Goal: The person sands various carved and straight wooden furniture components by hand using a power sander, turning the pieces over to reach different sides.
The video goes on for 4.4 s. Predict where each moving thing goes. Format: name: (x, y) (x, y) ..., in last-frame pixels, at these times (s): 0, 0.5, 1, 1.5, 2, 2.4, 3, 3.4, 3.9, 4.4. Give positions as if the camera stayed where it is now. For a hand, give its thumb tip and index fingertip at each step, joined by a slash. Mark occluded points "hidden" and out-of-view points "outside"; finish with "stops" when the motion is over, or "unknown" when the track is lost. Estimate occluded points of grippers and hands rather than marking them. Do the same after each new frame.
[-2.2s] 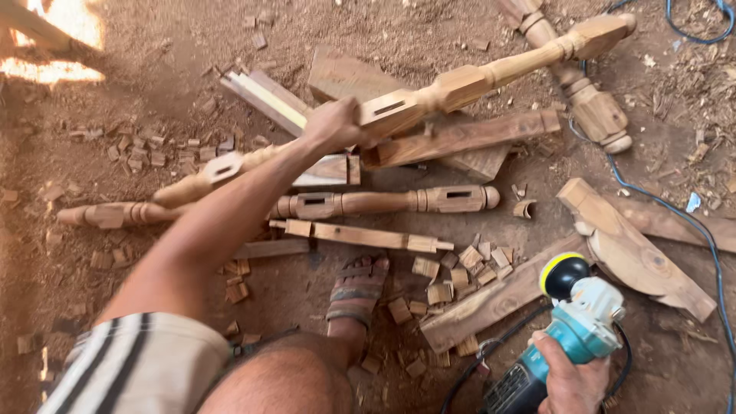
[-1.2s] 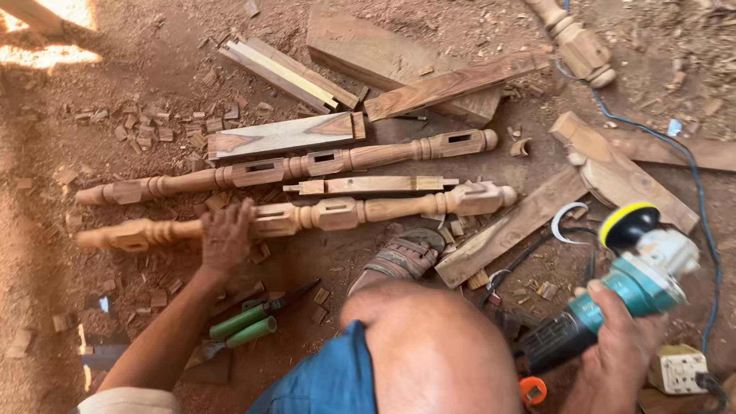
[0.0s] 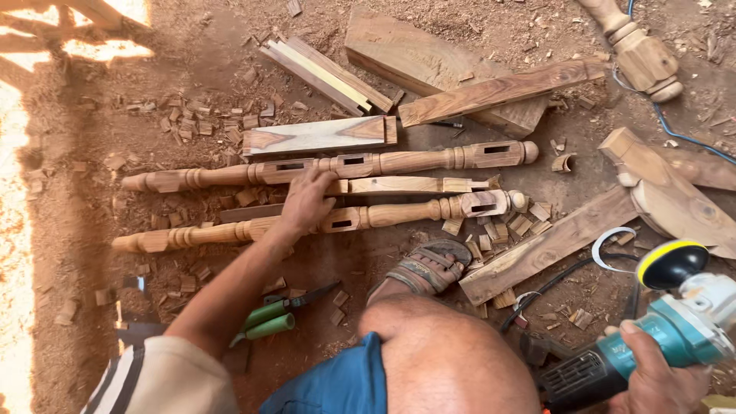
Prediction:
curved carved wooden rail: (403, 185) (408, 153) (446, 96) (501, 104) (507, 122) (536, 131) (558, 135) (563, 115) (571, 121) (564, 130)
teal power sander: (655, 336) (668, 364) (663, 365) (664, 361) (678, 378) (677, 375) (672, 361) (679, 360) (674, 363) (689, 370)
left hand: (330, 198)/(330, 170) (341, 168)/(340, 144) (431, 88)/(405, 59) (493, 138)/(492, 105) (491, 151)/(491, 124) (511, 161)/(513, 134) (523, 165)/(531, 130) (539, 142)/(543, 112) (541, 155)/(543, 121) (532, 160)/(533, 133)
right hand: (628, 319)/(652, 312) (640, 355)/(673, 349) (632, 360)/(657, 356) (638, 353)/(676, 346) (653, 361)/(694, 359) (645, 361)/(686, 354) (638, 347)/(684, 331) (644, 346)/(694, 330) (641, 349)/(689, 332) (650, 358)/(697, 342)

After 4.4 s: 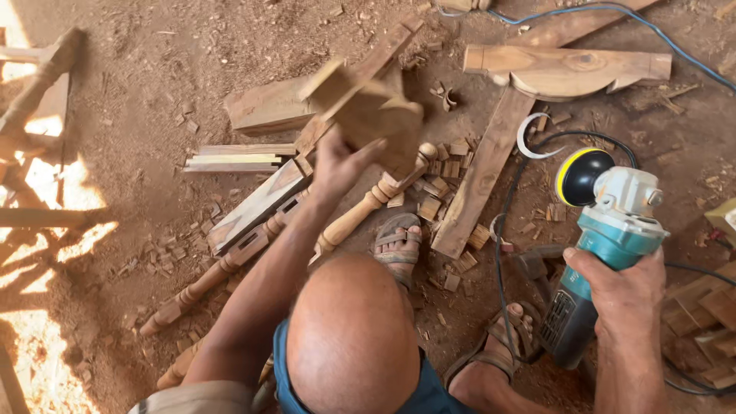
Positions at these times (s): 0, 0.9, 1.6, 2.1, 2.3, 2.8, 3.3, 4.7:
curved carved wooden rail: (368, 115) (332, 174) (366, 191) (367, 210) (366, 207) (374, 211) stops
teal power sander: (604, 244) (551, 224) (523, 207) (502, 212) (500, 215) (491, 216) (487, 214) (500, 213)
left hand: (382, 146)/(375, 125) (302, 184)/(308, 183) (356, 215)/(353, 197) (357, 220)/(366, 197) (359, 217)/(366, 193) (361, 223)/(375, 199) (362, 223)/(376, 198) (367, 227)/(380, 202)
right hand: (567, 252)/(598, 216) (524, 232)/(543, 203) (498, 221)/(514, 193) (478, 228)/(518, 202) (477, 233)/(524, 206) (472, 237)/(516, 205) (468, 236)/(510, 202) (476, 236)/(519, 204)

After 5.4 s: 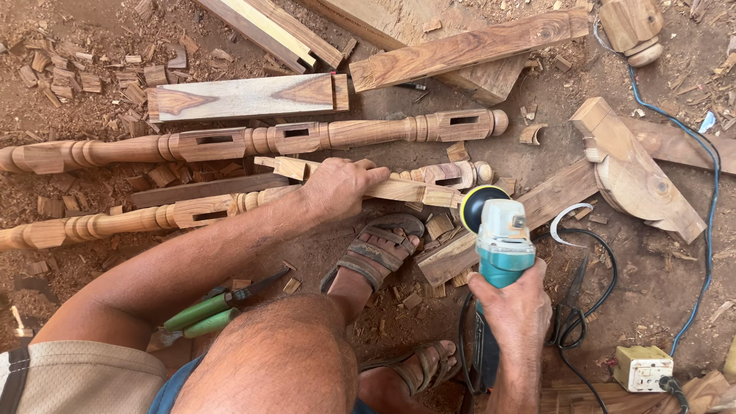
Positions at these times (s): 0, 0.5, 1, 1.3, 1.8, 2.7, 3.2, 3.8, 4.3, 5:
curved carved wooden rail: (370, 183) (367, 182) (367, 179) (368, 179) (370, 181) (468, 117) (499, 135) (513, 183) (491, 184) (481, 174)
teal power sander: (503, 265) (496, 259) (502, 258) (492, 261) (506, 266) (608, 323) (604, 343) (573, 365) (525, 315) (510, 303)
left hand: (355, 194)/(382, 174) (355, 195)/(381, 174) (355, 194)/(380, 173) (356, 193)/(381, 171) (358, 187)/(384, 168) (506, 139)/(471, 29) (511, 189)/(496, 47) (549, 95)/(563, 113) (543, 114)/(550, 115) (550, 126)/(547, 124)
right hand: (472, 277)/(523, 261) (466, 272)/(516, 256) (471, 270)/(522, 256) (464, 275)/(516, 257) (476, 278)/(529, 262) (570, 323)/(614, 300) (566, 340)/(611, 313) (519, 370)/(570, 326) (477, 327)/(547, 305) (459, 313)/(538, 293)

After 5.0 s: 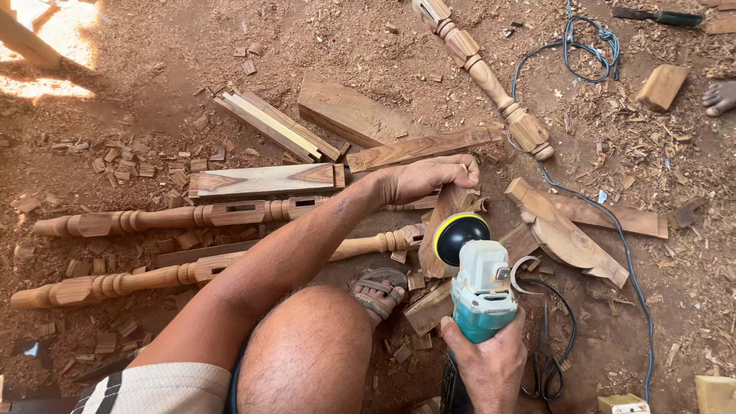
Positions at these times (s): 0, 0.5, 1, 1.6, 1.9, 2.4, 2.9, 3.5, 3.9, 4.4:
left hand: (470, 183)/(470, 186) (470, 183)/(469, 187) (467, 182)/(467, 186) (466, 183)/(467, 188) (466, 183)/(468, 188) (470, 184)/(470, 187) (467, 179)/(468, 182) (462, 177)/(465, 180) (455, 164)/(461, 167) (448, 158)/(453, 159)
right hand: (446, 320)/(499, 305) (447, 320)/(499, 304) (452, 319)/(501, 305) (455, 318)/(504, 298) (456, 317)/(501, 298) (448, 317)/(499, 297) (453, 317)/(504, 300) (443, 311)/(489, 294) (448, 311)/(496, 289) (439, 308)/(481, 288)

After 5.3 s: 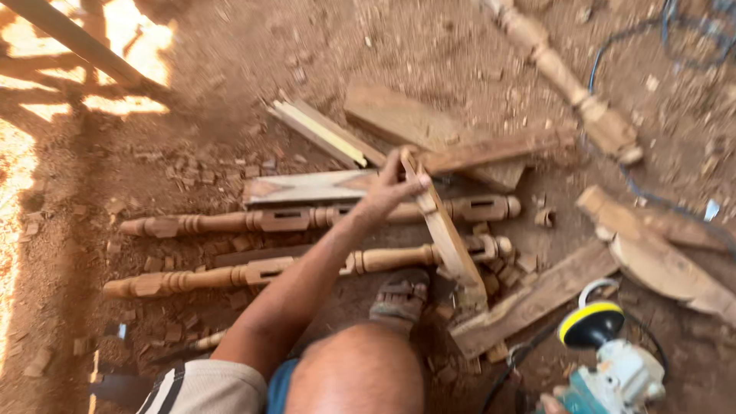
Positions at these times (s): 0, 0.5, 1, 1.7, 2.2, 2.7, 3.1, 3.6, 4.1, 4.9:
curved carved wooden rail: (443, 230) (424, 249) (432, 241) (441, 243) (439, 235) (430, 233) (436, 234) (450, 242) (454, 232) (495, 217)
teal power sander: (604, 380) (567, 389) (564, 375) (553, 384) (552, 385) (550, 388) (540, 379) (548, 384) (566, 389) (563, 374)
left hand: (429, 180)/(418, 150) (381, 182)/(381, 175) (408, 203)/(380, 166) (445, 258)/(441, 242) (417, 225)/(431, 202) (392, 208)/(396, 167) (414, 231)/(419, 191) (458, 248)/(451, 239) (455, 268)/(474, 225) (510, 237)/(466, 153)
right hand: (533, 381)/(556, 364) (546, 383)/(570, 368) (544, 365)/(571, 350) (533, 376)/(557, 365) (528, 379)/(549, 366) (501, 383)/(519, 368) (520, 376)/(542, 361) (530, 376)/(550, 364) (549, 378)/(571, 371) (544, 367)/(570, 354)

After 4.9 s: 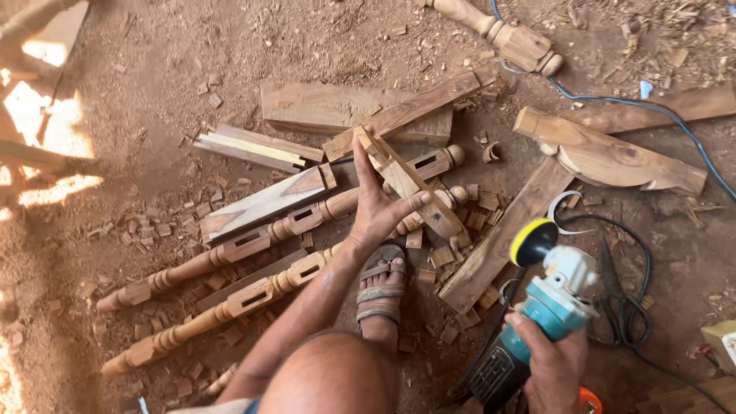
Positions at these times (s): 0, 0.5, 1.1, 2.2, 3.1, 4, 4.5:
curved carved wooden rail: (409, 186) (422, 198) (383, 213) (391, 219) (395, 222) (395, 220) (392, 216)
teal power sander: (541, 316) (531, 315) (481, 297) (470, 298) (495, 304) (479, 294) (490, 300)
left hand: (431, 201)/(355, 134) (405, 163)/(381, 127) (375, 198)/(339, 187) (393, 207)/(353, 196) (384, 206)/(346, 197) (397, 209)/(359, 194) (380, 201)/(344, 192)
right hand: (518, 317)/(545, 292) (506, 320)/(531, 289) (454, 318)/(503, 287) (444, 324)/(494, 291) (466, 319)/(491, 282) (451, 315)/(503, 283) (467, 314)/(488, 274)

